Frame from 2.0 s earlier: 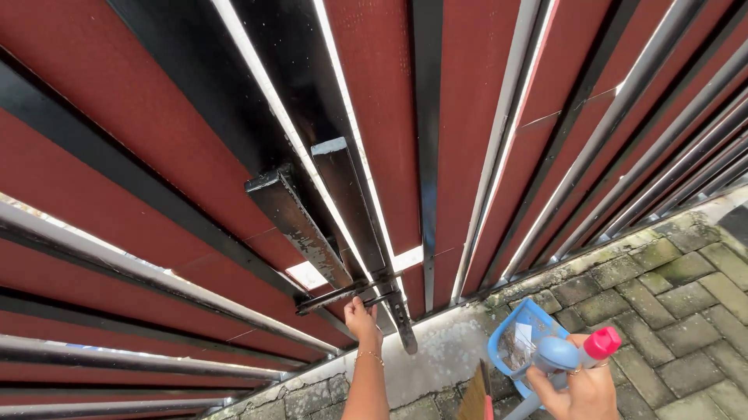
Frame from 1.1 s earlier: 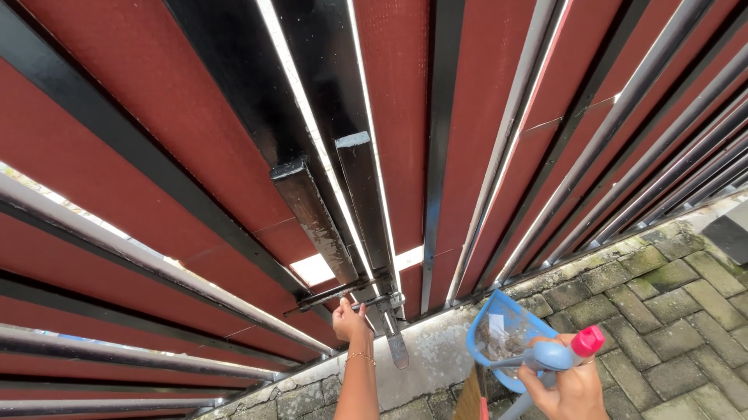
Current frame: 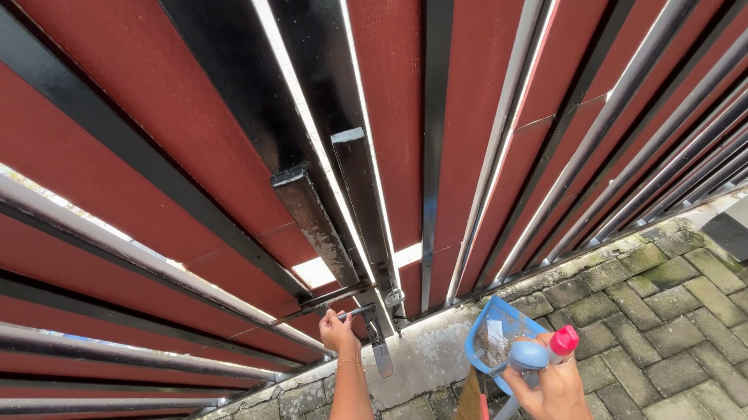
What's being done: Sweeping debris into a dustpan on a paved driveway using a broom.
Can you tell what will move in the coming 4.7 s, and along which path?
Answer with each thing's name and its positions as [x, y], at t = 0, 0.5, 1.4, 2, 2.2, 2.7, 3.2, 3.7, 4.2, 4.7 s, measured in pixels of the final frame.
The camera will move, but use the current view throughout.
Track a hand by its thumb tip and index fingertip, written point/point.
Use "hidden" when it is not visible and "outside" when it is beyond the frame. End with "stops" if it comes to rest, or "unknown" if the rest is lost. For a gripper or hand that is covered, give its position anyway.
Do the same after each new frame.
blue long-handled dustpan: [500, 341] [509, 342] outside outside outside outside [241, 396] [32, 308] outside outside
broom with pink-tipped handle: [506, 408] [518, 418] outside outside outside outside [276, 348] [98, 237] [45, 207] [6, 214]
red and black slatted gate leaf: [175, 216] [156, 242] outside outside stops
metal sliding gate bolt: [356, 310] [353, 334] outside hidden hidden hidden hidden hidden hidden hidden
left hand: [328, 311]/[335, 312] [330, 335]/[331, 336] outside outside outside outside/[327, 412] outside/[100, 402] outside outside outside
right hand: [514, 361]/[517, 350] [526, 370]/[531, 364] outside outside outside outside [133, 269]/[86, 237] [8, 145]/outside outside outside

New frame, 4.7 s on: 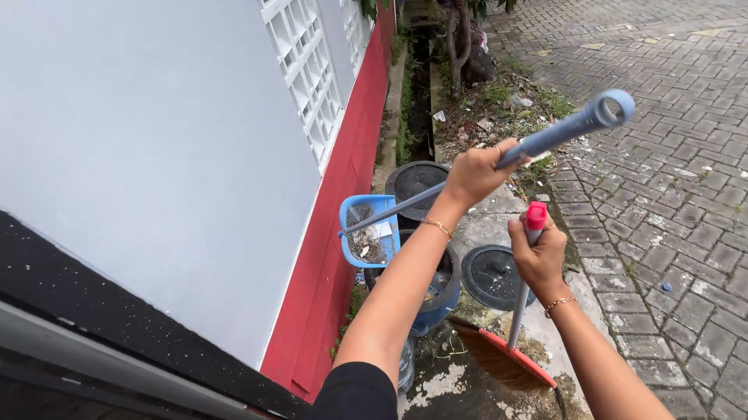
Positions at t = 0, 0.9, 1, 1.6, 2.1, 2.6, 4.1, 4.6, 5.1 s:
blue long-handled dustpan: [370, 229] [382, 238] [384, 256] outside hidden hidden hidden hidden hidden
broom with pink-tipped handle: [520, 306] [534, 294] [531, 295] outside outside hidden hidden hidden hidden
left hand: [524, 158]/[510, 169] [481, 171]/[474, 160] [449, 163]/[435, 159] outside unknown
right hand: [515, 222]/[521, 237] [503, 219]/[510, 233] [491, 214]/[499, 231] outside unknown

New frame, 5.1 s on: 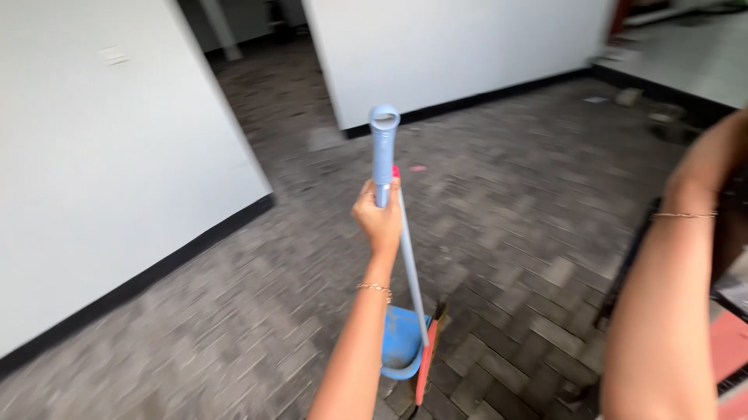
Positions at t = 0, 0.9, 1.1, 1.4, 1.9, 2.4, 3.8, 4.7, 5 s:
blue long-handled dustpan: [401, 341] [647, 358] [727, 384] outside outside outside [442, 135] [357, 90] [332, 75]
broom with pink-tipped handle: [414, 280] [724, 316] outside outside outside outside [470, 125] [375, 80] [347, 68]
left hand: [396, 180]/[391, 179] outside outside outside outside outside [440, 38]/[445, 52] [328, 29]/[335, 40] [313, 18]/[319, 30]

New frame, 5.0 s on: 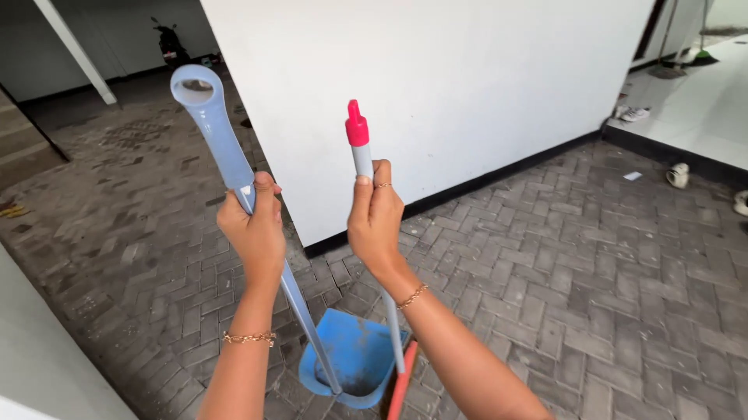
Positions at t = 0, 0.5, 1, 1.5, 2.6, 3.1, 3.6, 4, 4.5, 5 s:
blue long-handled dustpan: [348, 356] [273, 244] [200, 200] [119, 189] [87, 152] [92, 131] [97, 118] [94, 109] [102, 95] [103, 89]
broom with pink-tipped handle: [393, 321] [299, 228] [226, 179] [144, 161] [88, 128] [95, 110] [98, 105] [97, 94] [104, 80] [105, 75]
left hand: [259, 171]/[280, 198] [180, 133]/[202, 154] [136, 106]/[149, 118] [44, 124]/[55, 137] [14, 131]/[22, 136] [42, 120]/[52, 123] [57, 110]/[65, 112] [67, 102]/[75, 105] [80, 89]/[87, 92] [83, 84]/[88, 87]
right hand: [369, 181]/[362, 182] [257, 134]/[259, 135] [191, 104]/[200, 100] [100, 112]/[102, 126] [48, 109]/[60, 115] [66, 100]/[78, 103] [75, 97]/[84, 98] [80, 88]/[88, 90] [89, 74]/[96, 76] [92, 71]/[97, 72]

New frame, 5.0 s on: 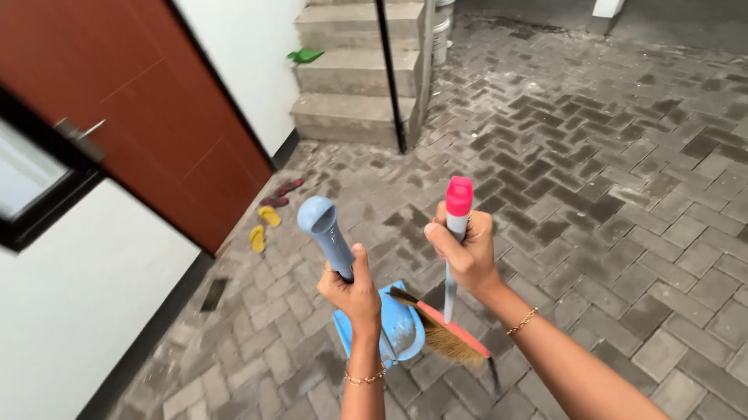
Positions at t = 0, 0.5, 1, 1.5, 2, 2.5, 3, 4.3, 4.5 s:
blue long-handled dustpan: [390, 327] [525, 164] [615, 58] [590, 31] outside outside outside outside outside
broom with pink-tipped handle: [450, 292] [568, 137] [623, 63] [629, 5] outside outside outside outside outside
left hand: [356, 247]/[354, 279] [497, 105]/[493, 131] [553, 25]/[544, 26] [544, 8]/[544, 17] outside outside outside outside outside
right hand: [427, 226]/[440, 248] [548, 81]/[557, 97] [593, 18]/[593, 27] outside outside outside outside outside outside

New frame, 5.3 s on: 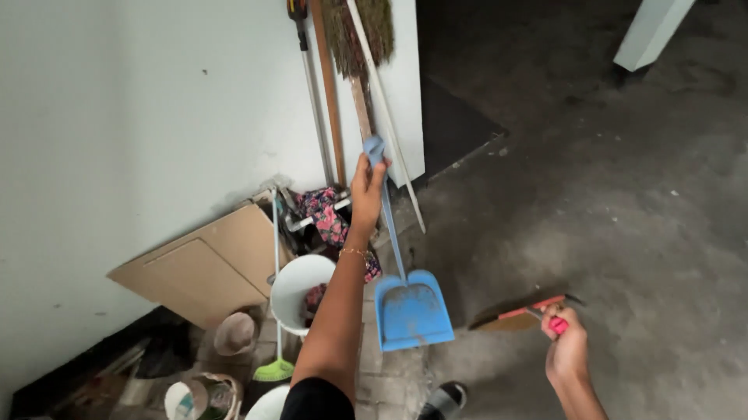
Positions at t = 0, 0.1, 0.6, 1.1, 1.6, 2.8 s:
blue long-handled dustpan: [410, 308] [404, 267] [398, 226] [398, 220] [403, 223] hidden
broom with pink-tipped handle: [533, 312] [527, 290] [509, 261] [515, 256] [520, 251] outside
left hand: [381, 158]/[382, 145] [383, 154]/[385, 146] [384, 154]/[380, 147] [387, 144]/[379, 147] [393, 131]/[376, 116] outside
right hand: [556, 309]/[557, 323] [550, 294]/[549, 303] [532, 269]/[533, 276] [551, 263]/[546, 267] [554, 248]/[549, 252] outside

